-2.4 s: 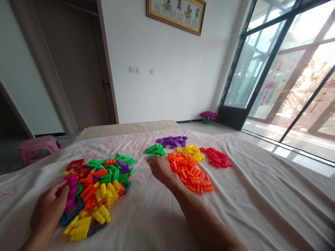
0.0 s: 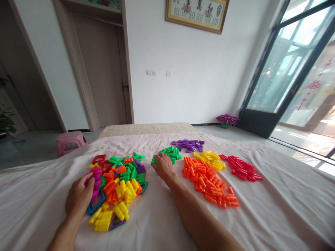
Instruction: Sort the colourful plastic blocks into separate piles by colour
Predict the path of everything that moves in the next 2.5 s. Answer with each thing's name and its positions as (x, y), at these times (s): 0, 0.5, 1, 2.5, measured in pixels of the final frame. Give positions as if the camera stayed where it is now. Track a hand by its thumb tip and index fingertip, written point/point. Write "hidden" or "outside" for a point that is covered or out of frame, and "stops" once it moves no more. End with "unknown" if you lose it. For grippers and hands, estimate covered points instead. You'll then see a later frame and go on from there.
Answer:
purple plastic block: (141, 169) (141, 169) (148, 163) (187, 151)
right hand: (153, 164)/(154, 158) (154, 161)/(151, 159) (148, 165)/(147, 160) (151, 158)/(149, 155)

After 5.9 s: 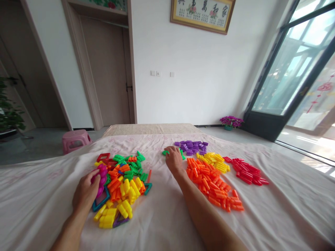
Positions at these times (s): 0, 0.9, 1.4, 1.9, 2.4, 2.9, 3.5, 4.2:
magenta plastic toy: (102, 179) (109, 179) (107, 181) stops
green plastic block: (144, 178) (144, 178) (144, 178) (144, 176) (171, 150) hidden hidden hidden
green plastic block: hidden (149, 168) (165, 152) hidden hidden hidden hidden hidden
green plastic block: hidden hidden (139, 165) (139, 165) (139, 165) (139, 166) (159, 153) hidden
left hand: (98, 174)/(99, 171) (102, 171)/(105, 168) (100, 173)/(102, 170) (101, 174)/(103, 170) stops
right hand: (168, 154)/(163, 150) (147, 172)/(146, 168) (166, 154)/(162, 150) (144, 182)/(143, 176) (171, 152)/(170, 146) (139, 176)/(138, 170) (162, 156)/(160, 156) (153, 162)/(149, 157)

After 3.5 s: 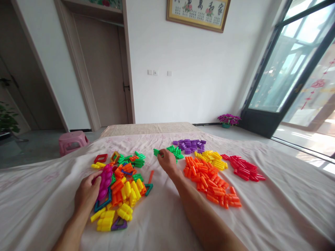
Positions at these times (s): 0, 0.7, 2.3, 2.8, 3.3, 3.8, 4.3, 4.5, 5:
green plastic block: (138, 177) (138, 177) (138, 177) (139, 174) (169, 146) hidden hidden hidden hidden
green plastic block: hidden hidden hidden hidden (141, 163) (141, 163) (141, 164) (147, 160) (164, 154)
right hand: (160, 155)/(159, 155) (151, 162)/(147, 157) (149, 165)/(145, 162) (142, 176)/(143, 171) (170, 147)/(172, 146) (151, 162)/(147, 157) (142, 167)/(141, 164) (148, 161)/(147, 159) (161, 155)/(157, 152)

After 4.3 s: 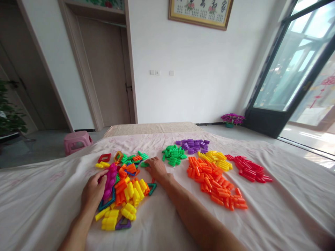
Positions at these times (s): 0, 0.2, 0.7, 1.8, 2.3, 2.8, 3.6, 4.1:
magenta plastic toy: (110, 181) (110, 181) (110, 181) (114, 181) (114, 181) (114, 181) (116, 180) (115, 175)
green plastic block: (144, 165) (150, 160) (167, 154) hidden hidden hidden hidden hidden
yellow plastic block: hidden hidden hidden (166, 165) (212, 151) hidden hidden hidden
yellow plastic block: hidden hidden hidden hidden hidden (151, 180) (159, 170) (157, 169)
left hand: (104, 175)/(107, 172) (104, 175)/(107, 172) (119, 191)/(115, 172) (101, 181)/(100, 177) unknown
right hand: (145, 167)/(144, 165) (151, 161)/(150, 159) (164, 156)/(160, 152) (166, 171)/(167, 160) (211, 155)/(215, 149) (180, 159)/(177, 155) (167, 174)/(162, 167) (163, 171)/(161, 168)

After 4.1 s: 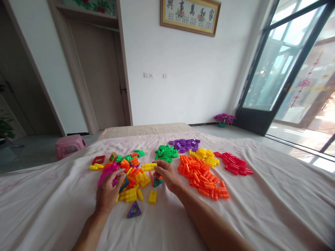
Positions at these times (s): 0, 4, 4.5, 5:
yellow plastic block: (149, 167) (200, 152) hidden hidden
right hand: (154, 168)/(153, 166) (201, 149)/(199, 150) (193, 150)/(192, 152) (197, 155)/(194, 153)

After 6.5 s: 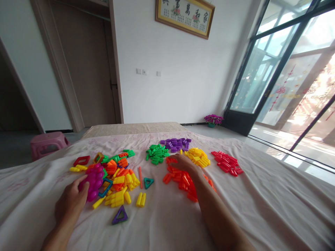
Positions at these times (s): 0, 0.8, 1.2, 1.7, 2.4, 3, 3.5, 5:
yellow plastic block: (141, 199) (141, 198) (165, 165) hidden hidden hidden hidden hidden
yellow plastic block: hidden hidden hidden (135, 180) (134, 184) (183, 151) hidden hidden
yellow plastic block: hidden hidden hidden hidden hidden (136, 184) (136, 184) (166, 154)
yellow plastic block: hidden hidden hidden hidden hidden (119, 180) (119, 180) (128, 180)
left hand: (87, 179)/(85, 177) (87, 180)/(85, 176) (86, 180)/(85, 177) (87, 180)/(85, 177) (87, 180)/(86, 176) (86, 180)/(85, 178) (86, 180)/(85, 177) (129, 183)/(125, 179)

